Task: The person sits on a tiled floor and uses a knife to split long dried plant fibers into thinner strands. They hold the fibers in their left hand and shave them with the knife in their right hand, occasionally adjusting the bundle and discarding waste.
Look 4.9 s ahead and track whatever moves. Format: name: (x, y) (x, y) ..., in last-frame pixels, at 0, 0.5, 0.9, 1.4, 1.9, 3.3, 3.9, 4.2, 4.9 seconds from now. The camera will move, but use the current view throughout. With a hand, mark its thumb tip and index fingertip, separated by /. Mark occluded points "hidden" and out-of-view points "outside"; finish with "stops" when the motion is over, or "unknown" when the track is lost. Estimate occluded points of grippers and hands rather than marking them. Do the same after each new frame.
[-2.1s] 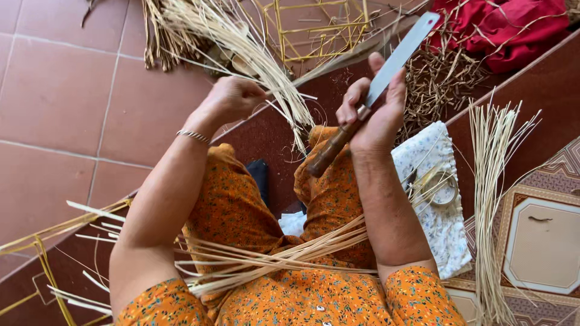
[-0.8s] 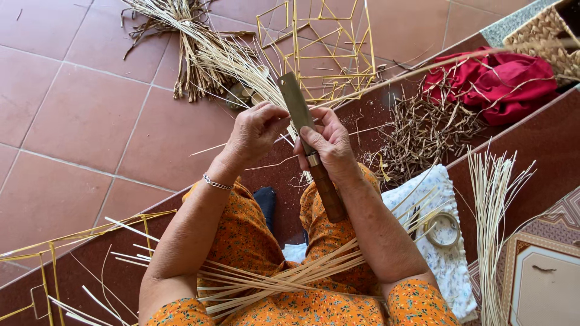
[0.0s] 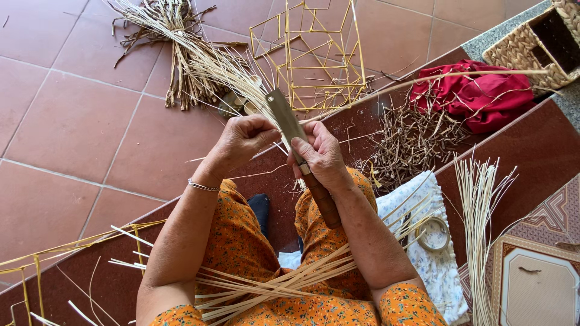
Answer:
knife with wooden handle: (301, 159) (300, 160) (317, 151) (326, 147) (309, 155) (305, 158) (304, 156) (305, 156) (329, 147)
long dried fiber strand: (399, 87) (400, 93) (390, 97) (363, 107) (326, 116) (280, 135) (218, 159) (214, 156) (166, 164)
left hand: (277, 136)/(277, 137) (275, 134)/(279, 132) (264, 137)/(265, 135) (244, 139)/(245, 139) (278, 136)/(279, 135) (275, 140)/(274, 139) (279, 136)/(280, 133) (280, 137)/(279, 135) (256, 138)/(256, 135)
right hand: (298, 136)/(299, 129) (294, 138)/(295, 129) (311, 128)/(312, 125) (322, 123)/(325, 121) (304, 131)/(309, 126) (302, 134)/(306, 131) (301, 133)/(305, 129) (303, 133)/(306, 128) (330, 119)/(334, 117)

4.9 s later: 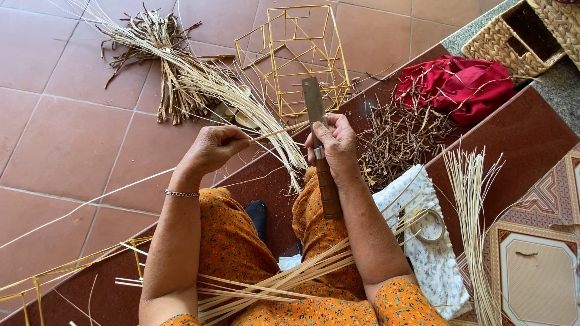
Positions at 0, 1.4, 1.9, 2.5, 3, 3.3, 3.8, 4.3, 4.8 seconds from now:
knife with wooden handle: (319, 149) (321, 150) (310, 153) (301, 157) (315, 149) (303, 157) (302, 158) (301, 158) (302, 163)
long dried fiber strand: (159, 175) (289, 92) (352, 95) (342, 99) (344, 99) (362, 104) (350, 102) (351, 98) (373, 110)
left hand: (247, 144)/(247, 141) (246, 98)/(251, 90) (261, 129)/(268, 129) (274, 134)/(275, 132) (273, 136)/(274, 133) (279, 133)/(280, 128) (277, 136)/(278, 131) (276, 140)/(278, 137) (276, 136)/(278, 136)
right hand: (319, 122)/(323, 119) (316, 128)/(319, 99) (306, 133)/(306, 116) (296, 137)/(296, 124) (310, 128)/(303, 113) (299, 138)/(294, 116) (297, 138)/(298, 125) (296, 138)/(296, 128) (292, 148)/(307, 132)

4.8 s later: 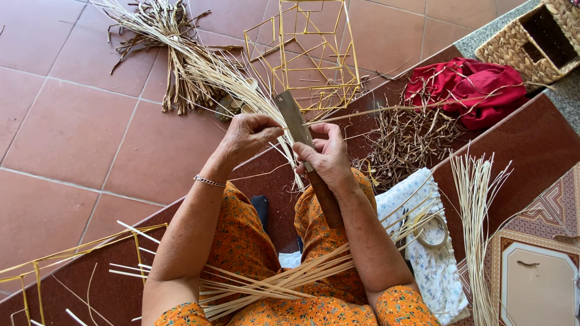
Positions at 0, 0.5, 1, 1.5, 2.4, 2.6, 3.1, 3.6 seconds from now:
knife with wooden handle: (305, 160) (312, 165) (327, 157) (398, 143) (339, 161) (339, 166) (346, 174) (352, 172)
long dried fiber strand: (381, 110) (372, 130) (390, 106) (394, 105) (403, 104) (376, 116) (348, 137) (346, 141)
left hand: (280, 131)/(282, 132) (282, 132)/(285, 131) (284, 136)/(285, 133) (278, 131)/(281, 130) (295, 136)/(299, 128) (307, 136)/(308, 130) (328, 144)/(329, 136) (332, 144)/(335, 141)
right hand: (297, 144)/(312, 129) (297, 149)/(316, 121) (322, 138)/(314, 123) (398, 119)/(394, 108) (337, 136)/(336, 116) (333, 143)/(332, 122) (338, 155)/(334, 143) (348, 152)/(349, 144)

